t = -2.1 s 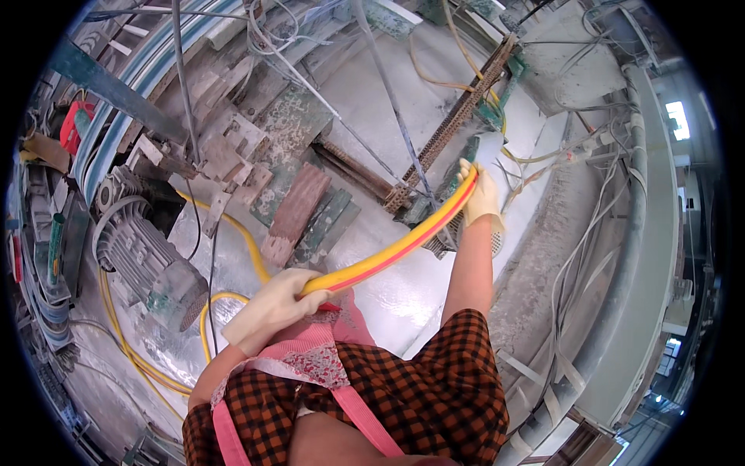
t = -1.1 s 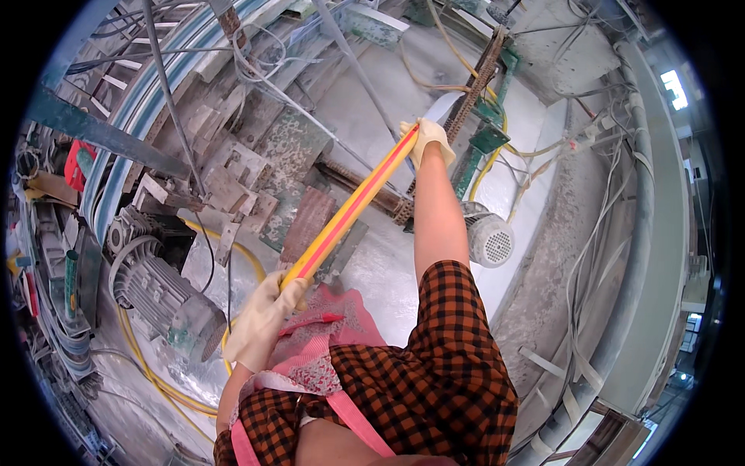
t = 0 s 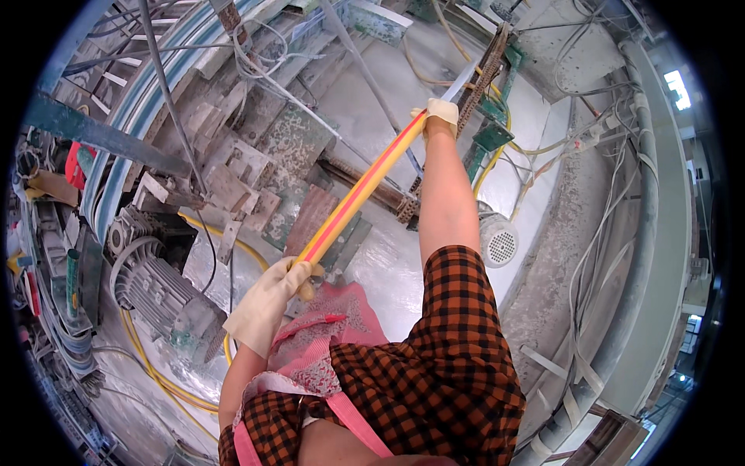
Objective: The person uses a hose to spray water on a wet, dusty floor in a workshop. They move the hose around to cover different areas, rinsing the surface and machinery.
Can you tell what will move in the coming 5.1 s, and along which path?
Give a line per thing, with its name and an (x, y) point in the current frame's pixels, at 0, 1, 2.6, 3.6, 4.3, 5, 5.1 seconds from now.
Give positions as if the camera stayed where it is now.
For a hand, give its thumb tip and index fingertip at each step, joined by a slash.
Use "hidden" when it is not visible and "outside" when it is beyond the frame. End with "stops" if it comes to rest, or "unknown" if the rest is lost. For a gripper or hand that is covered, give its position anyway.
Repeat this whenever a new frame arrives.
yellow hose with red stripe: (359, 193) (357, 195) (396, 211) (420, 228) (414, 248) (415, 254) (411, 255)
left hand: (306, 263)/(315, 273) (303, 266)/(312, 274) (320, 313)/(317, 302) (337, 316)/(333, 309) (334, 335)/(324, 320) (333, 335)/(328, 325) (330, 334)/(322, 322)
right hand: (432, 100)/(427, 100) (432, 104)/(426, 104) (485, 106)/(476, 104) (516, 132)/(504, 127) (506, 170)/(493, 166) (505, 184)/(493, 178) (504, 186)/(491, 180)

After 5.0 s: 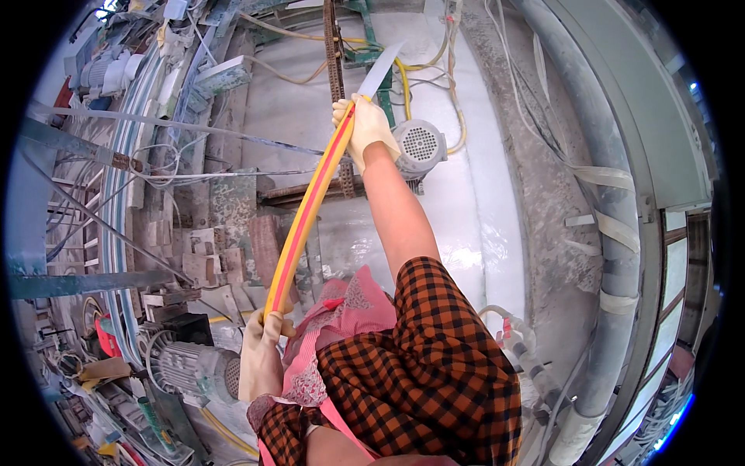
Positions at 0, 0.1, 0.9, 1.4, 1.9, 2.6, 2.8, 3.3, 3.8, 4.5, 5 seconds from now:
yellow hose with red stripe: (309, 206) (309, 210) (302, 196) (297, 196) (297, 196) (298, 198) (297, 197) (297, 194) (288, 197) (286, 201) (292, 205)
right hand: (359, 96)/(346, 102) (360, 99)/(347, 105) (336, 72)/(323, 79) (329, 74)/(317, 80) (331, 74)/(320, 80) (344, 76)/(332, 82) (345, 74)/(333, 80) (343, 66)/(330, 72) (320, 73)/(308, 80) (319, 79)/(306, 86) (334, 84)/(323, 89)

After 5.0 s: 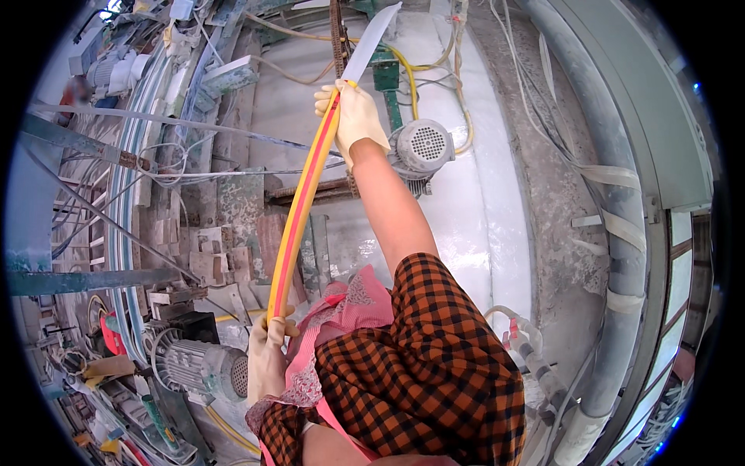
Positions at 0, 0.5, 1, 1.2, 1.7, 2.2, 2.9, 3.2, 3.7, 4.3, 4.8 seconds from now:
yellow hose with red stripe: (300, 204) (301, 201) (296, 200) (294, 206) (298, 216) (302, 211) (302, 219) (302, 221) (304, 218) (295, 223) (284, 225)
left hand: (279, 315)/(287, 311) (278, 316)/(286, 313) (278, 320)/(286, 316) (276, 322)/(286, 317) (273, 327)/(282, 323) (274, 326)/(283, 321) (269, 328)/(277, 323) (270, 330)/(278, 325) (268, 324)/(278, 322) (266, 337)/(272, 330) (257, 341)/(265, 336)
right hand: (342, 83)/(331, 88) (343, 76)/(331, 82) (334, 72)/(322, 76) (328, 82)/(316, 88) (344, 100)/(330, 106) (355, 91)/(341, 96) (359, 107)/(344, 111) (359, 110)/(345, 115) (368, 105)/(352, 108) (342, 107)/(329, 113) (328, 99)/(311, 106)

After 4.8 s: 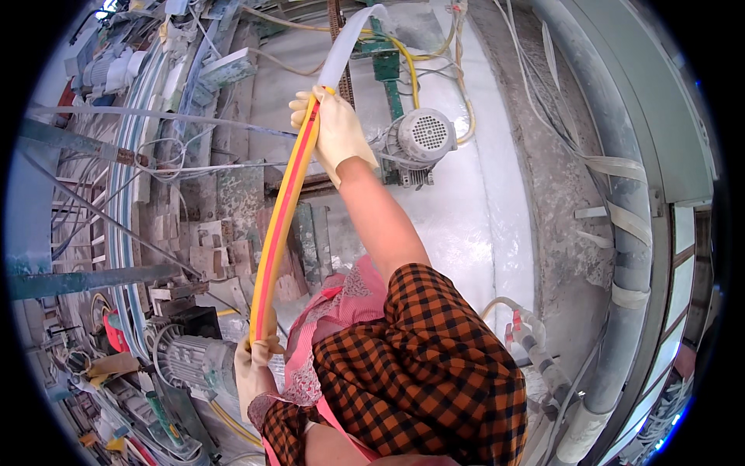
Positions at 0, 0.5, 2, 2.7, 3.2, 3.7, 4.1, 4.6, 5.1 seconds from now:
yellow hose with red stripe: (281, 219) (285, 235) (285, 233) (288, 224) (268, 236) (267, 234) (281, 224) (276, 225) (266, 226)
left hand: (257, 338)/(266, 331) (252, 350)/(257, 340) (240, 343)/(249, 334) (243, 337)/(250, 327) (229, 343)/(234, 335) (225, 339)/(232, 333) (232, 331)/(240, 323) (227, 329)/(234, 324) (225, 333)/(233, 327)
right hand: (323, 89)/(306, 97) (346, 116)/(325, 120) (357, 123)/(338, 125) (370, 107)/(349, 108) (345, 130)/(327, 130) (346, 133)/(329, 134) (369, 121)/(351, 119) (363, 126)/(347, 125) (350, 118)/(333, 118)

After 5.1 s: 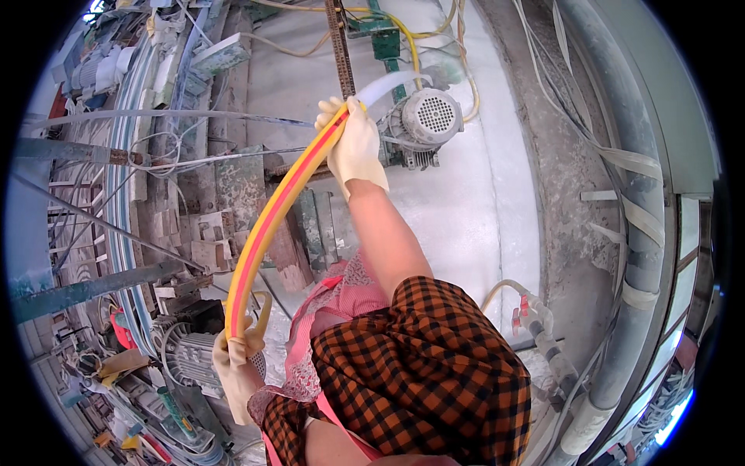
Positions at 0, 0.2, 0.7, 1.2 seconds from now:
yellow hose with red stripe: (269, 219) (274, 205) (272, 205) (268, 202)
left hand: (232, 332)/(240, 323) (241, 328)/(250, 319) (256, 332)/(263, 322) (269, 331)/(277, 318)
right hand: (355, 101)/(336, 102) (349, 76)/(328, 78) (318, 53)/(295, 61) (283, 50)/(262, 62)

